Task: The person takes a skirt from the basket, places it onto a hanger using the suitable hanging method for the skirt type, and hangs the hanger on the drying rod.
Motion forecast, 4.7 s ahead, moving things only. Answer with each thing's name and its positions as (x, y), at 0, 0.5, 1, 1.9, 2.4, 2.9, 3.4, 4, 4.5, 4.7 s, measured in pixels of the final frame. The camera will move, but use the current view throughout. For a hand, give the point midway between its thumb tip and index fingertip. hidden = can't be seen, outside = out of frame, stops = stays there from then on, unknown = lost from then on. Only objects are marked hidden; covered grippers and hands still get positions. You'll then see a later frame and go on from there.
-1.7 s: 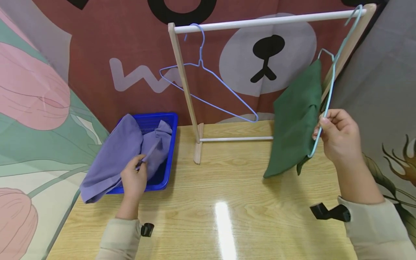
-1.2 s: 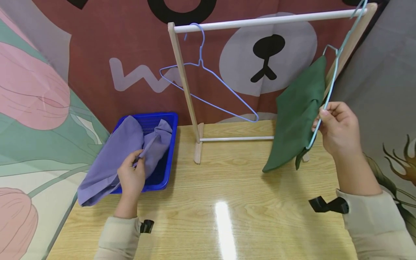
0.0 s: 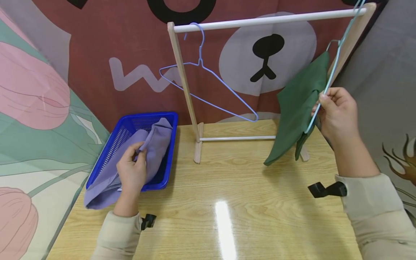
purple skirt: (133, 155) (139, 159) (152, 160) (155, 159) (158, 156) (166, 155) (170, 155) (154, 167) (158, 167) (160, 168)
green skirt on a teal hanger: (302, 108) (299, 109) (295, 110) stops
left hand: (144, 147) (146, 145) (152, 143) (150, 137) (153, 131) (166, 126) (177, 127) (189, 141) (192, 152) (193, 156)
right hand: (324, 93) (320, 92) (316, 94) (310, 97) (310, 97) (312, 97) (314, 101) (313, 112) (310, 125) (304, 132)

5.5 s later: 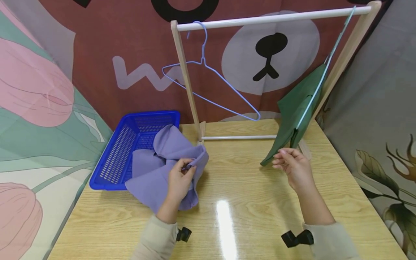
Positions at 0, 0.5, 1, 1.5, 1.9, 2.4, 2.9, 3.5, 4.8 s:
purple skirt: (164, 168) (165, 168) (166, 169) (169, 168) (169, 168) (169, 168) (169, 168) (169, 168) (173, 171)
left hand: (196, 165) (200, 171) (202, 176) (195, 176) (187, 177) (178, 176) (166, 175) (148, 182) (135, 174)
right hand: (283, 152) (270, 158) (260, 161) (259, 164) (257, 166) (249, 172) (236, 178) (222, 178) (225, 181)

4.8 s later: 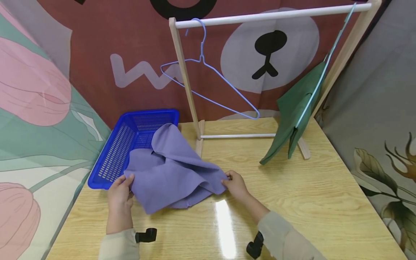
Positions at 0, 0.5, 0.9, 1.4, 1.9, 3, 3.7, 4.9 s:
purple skirt: (172, 170) (173, 169) (179, 166) (188, 163) (197, 163) (203, 170) (197, 180) (195, 182)
left hand: (134, 173) (135, 170) (143, 161) (149, 153) (155, 150) (177, 177) (158, 178) (148, 179)
right hand: (224, 180) (228, 169) (233, 162) (241, 155) (255, 149) (260, 156) (252, 171) (242, 184)

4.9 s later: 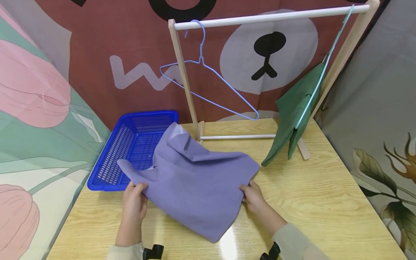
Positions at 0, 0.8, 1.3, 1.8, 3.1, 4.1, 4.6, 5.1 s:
purple skirt: (195, 183) (213, 188) (225, 191) (225, 191) (228, 190) (226, 183) stops
left hand: (148, 180) (164, 190) (181, 214) (163, 215) (201, 162) (192, 130) (189, 137) (192, 153)
right hand: (242, 185) (266, 177) (280, 171) (283, 171) (281, 170) (279, 166) (278, 170) (279, 174)

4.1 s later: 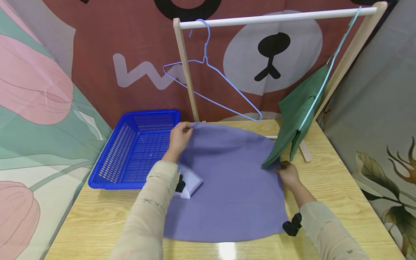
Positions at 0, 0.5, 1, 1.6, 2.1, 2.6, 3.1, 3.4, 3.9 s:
left hand: (194, 130) (191, 137) (193, 153) (212, 189) (222, 201) (235, 214) (246, 227) (250, 229) unknown
right hand: (281, 168) (280, 172) (280, 175) (273, 169) (260, 148) (260, 112) (249, 108) (245, 107) unknown

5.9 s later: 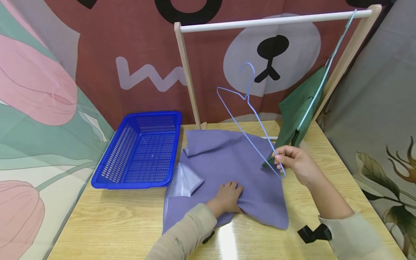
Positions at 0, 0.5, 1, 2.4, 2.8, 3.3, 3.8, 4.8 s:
purple skirt: (226, 177) (226, 174) (225, 174) (223, 171) (222, 169) (219, 165) (218, 162) (215, 158)
blue wire hanger: (252, 123) (257, 139) (266, 152) (289, 165) (290, 168) (288, 171) (286, 172) (278, 173)
left hand: (244, 201) (243, 199) (242, 196) (238, 185) (235, 183) (229, 175) (224, 170) (217, 164)
right hand: (276, 157) (278, 177) (282, 188) (292, 202) (295, 203) (293, 206) (291, 209) (284, 212)

